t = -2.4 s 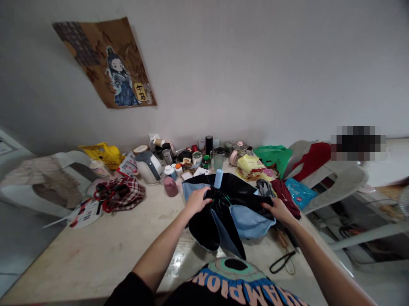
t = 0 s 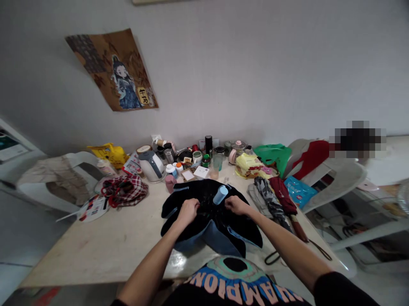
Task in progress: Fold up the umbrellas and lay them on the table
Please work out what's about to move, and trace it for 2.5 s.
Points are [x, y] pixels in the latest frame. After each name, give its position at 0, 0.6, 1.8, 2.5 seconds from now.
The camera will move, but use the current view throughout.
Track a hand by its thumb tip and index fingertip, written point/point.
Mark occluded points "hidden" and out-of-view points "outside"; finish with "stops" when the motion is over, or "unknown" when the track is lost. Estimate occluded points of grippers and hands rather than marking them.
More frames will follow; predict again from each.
light blue umbrella with black lining: [211, 216] [231, 210] [210, 213] [192, 161]
left hand: [197, 205]/[200, 208] [209, 218]/[210, 204] [188, 208]/[188, 194] [198, 182]/[204, 174]
right hand: [230, 207]/[226, 207] [246, 201]/[242, 202] [256, 187]/[253, 189] [269, 188]/[271, 184]

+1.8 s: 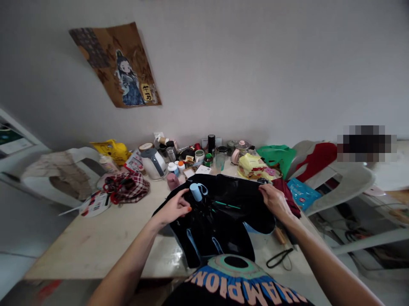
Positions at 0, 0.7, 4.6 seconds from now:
light blue umbrella with black lining: [212, 214] [196, 161] [198, 180]
left hand: [190, 208]/[190, 194] [202, 183]/[208, 175] [208, 194]/[202, 195]
right hand: [261, 189]/[257, 191] [275, 191]/[277, 187] [231, 208]/[226, 203]

